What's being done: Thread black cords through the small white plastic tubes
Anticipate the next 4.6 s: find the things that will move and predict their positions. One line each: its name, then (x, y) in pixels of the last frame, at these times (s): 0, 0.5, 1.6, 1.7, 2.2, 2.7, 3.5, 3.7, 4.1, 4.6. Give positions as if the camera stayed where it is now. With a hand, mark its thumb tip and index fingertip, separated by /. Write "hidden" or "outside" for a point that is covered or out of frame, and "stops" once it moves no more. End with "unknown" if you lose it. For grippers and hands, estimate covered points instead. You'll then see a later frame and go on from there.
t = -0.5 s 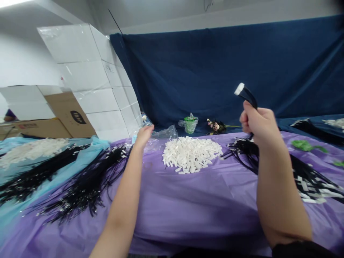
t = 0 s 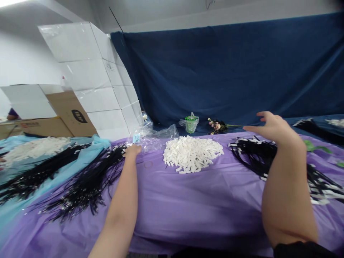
black cord bundle with white ends: hidden (122, 141) (207, 160) (210, 163) (203, 169) (219, 169) (220, 173) (217, 165) (209, 170) (204, 170)
small white plastic tube: hidden hidden hidden hidden hidden (224, 126) (223, 126) (218, 127) (211, 128) (210, 133)
left hand: (145, 143)/(141, 141) (120, 116)/(113, 116) (183, 114)/(189, 114) (184, 115)/(192, 114) (189, 121)/(197, 119) (201, 127)/(206, 129) (204, 132)/(209, 134) (201, 133)/(205, 134) (208, 126)/(207, 134) (213, 127)/(207, 140)
right hand: (244, 125)/(257, 115) (233, 127)/(236, 119) (197, 157)/(198, 155) (197, 158)/(199, 156) (199, 150)/(199, 148) (220, 132)/(226, 126) (218, 134)/(223, 125) (217, 132)/(219, 125) (209, 134)/(215, 131) (217, 132)/(214, 139)

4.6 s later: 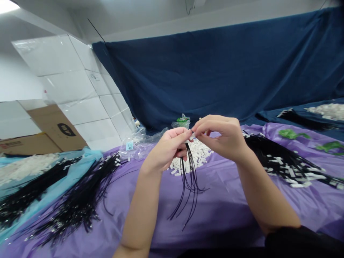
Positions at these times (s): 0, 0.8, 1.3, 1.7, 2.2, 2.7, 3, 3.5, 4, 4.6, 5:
black cord bundle with white ends: (190, 171) (187, 165) (185, 164) (184, 163) (181, 162) (184, 163) (184, 159) (181, 160) (175, 161) (178, 162) (183, 165)
small white plastic tube: (192, 135) (181, 121) (181, 121) (179, 120) (180, 119) (181, 117) (184, 119) (179, 119) (171, 117) (174, 118) (181, 122)
left hand: (194, 128)/(191, 141) (184, 121)/(182, 133) (182, 120)/(182, 132) (180, 120)/(180, 132) (181, 119)/(181, 130) (182, 118)/(182, 129) (186, 119)/(184, 130) (181, 118)/(179, 130) (172, 116)/(172, 127) (175, 117)/(175, 129) (183, 120)/(182, 132)
right hand: (199, 133)/(197, 139) (186, 146)/(188, 145) (188, 143)/(186, 144) (185, 141)/(185, 143) (180, 143)/(182, 142) (184, 142)/(183, 139) (189, 140)/(189, 145) (187, 137)/(188, 141) (195, 137)/(191, 140) (270, 83)/(265, 87) (210, 114)/(214, 116)

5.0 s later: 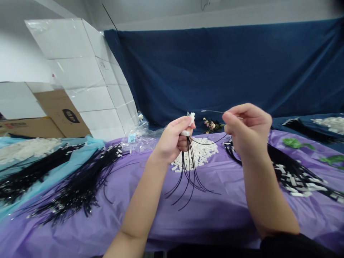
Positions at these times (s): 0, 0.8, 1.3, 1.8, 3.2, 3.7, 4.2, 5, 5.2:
small white plastic tube: (192, 118) (192, 118) (191, 119) (195, 127) (176, 114) (177, 113) (183, 116) (189, 121) (191, 122)
left hand: (195, 116)/(192, 128) (191, 116)/(190, 129) (196, 120)/(189, 131) (207, 130)/(194, 139) (183, 110)/(184, 122) (185, 112)/(184, 123) (189, 117)/(185, 127) (197, 122)/(194, 131) (198, 123)/(195, 132)
right hand: (223, 113)/(227, 115) (216, 120)/(220, 124) (214, 124)/(212, 124) (209, 127)/(205, 128) (192, 139)/(191, 137) (196, 132)/(197, 136) (251, 95)/(241, 99) (211, 129)/(212, 136) (210, 130)/(211, 136)

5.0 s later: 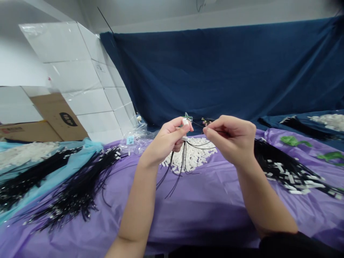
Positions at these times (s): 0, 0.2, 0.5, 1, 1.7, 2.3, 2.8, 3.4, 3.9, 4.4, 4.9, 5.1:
black cord bundle with white ends: (183, 161) (183, 161) (183, 160) (183, 161) (184, 164) (187, 161) (188, 163) (187, 162) (183, 153) (188, 157) (189, 161) (190, 161)
small white plastic tube: (185, 123) (187, 124) (186, 124) (187, 124) (192, 131) (189, 123) (174, 118) (175, 119) (165, 113) (187, 119) (189, 125) (190, 125)
left hand: (193, 123)/(191, 132) (193, 125)/(191, 133) (194, 125)/(191, 133) (194, 126)/(188, 136) (199, 133)/(189, 142) (195, 123)/(190, 134) (173, 114)/(175, 120) (173, 117)/(174, 120) (170, 111)/(173, 118) (194, 120)/(189, 130) (196, 125)/(192, 136) (197, 126)/(192, 136)
right hand: (207, 129)/(208, 136) (207, 130)/(207, 136) (206, 131)/(207, 136) (208, 130)/(207, 136) (200, 131)/(197, 134) (205, 123)/(203, 123) (187, 142)/(186, 146) (197, 126)/(196, 128) (265, 120)/(253, 122) (238, 122)/(236, 116) (210, 120)/(208, 124) (209, 120)/(208, 124)

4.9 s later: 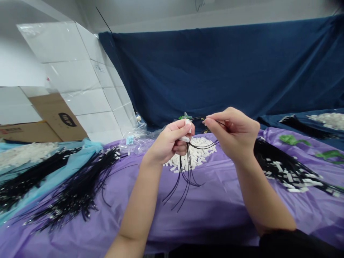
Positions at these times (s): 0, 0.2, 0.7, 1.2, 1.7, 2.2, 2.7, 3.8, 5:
black cord bundle with white ends: (188, 161) (188, 161) (187, 160) (197, 154) (219, 140) (225, 141) (243, 153) (241, 156) (251, 154)
small white plastic tube: (188, 124) (188, 125) (191, 126) (196, 125) (199, 112) (208, 116) (217, 126) (213, 139) (227, 139)
left hand: (195, 125)/(190, 135) (195, 125)/(191, 136) (198, 128)/(192, 139) (204, 125)/(199, 135) (202, 110)/(204, 116) (212, 114)/(215, 120) (223, 122)/(224, 129) (220, 133)/(216, 142) (236, 137)/(230, 142)
right hand: (208, 120)/(207, 123) (208, 119)/(207, 123) (209, 127)/(206, 128) (208, 123)/(205, 126) (216, 129)/(215, 129) (221, 128)/(221, 132) (233, 136)/(234, 140) (246, 136)/(238, 137) (256, 130)/(263, 135)

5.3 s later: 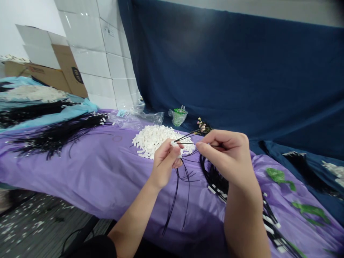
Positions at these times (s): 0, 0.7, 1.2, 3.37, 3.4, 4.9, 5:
black cord bundle with white ends: (182, 168) (182, 167) (182, 168) (175, 163) (176, 162) (194, 165) (195, 166)
small white plastic tube: (174, 144) (174, 145) (174, 145) (159, 137) (158, 137) (175, 140) (179, 141)
left hand: (180, 145)/(181, 149) (179, 146)/(182, 148) (178, 147)/(182, 149) (167, 136)/(166, 143) (166, 135)/(165, 142) (183, 138)/(179, 146) (187, 141)/(183, 148)

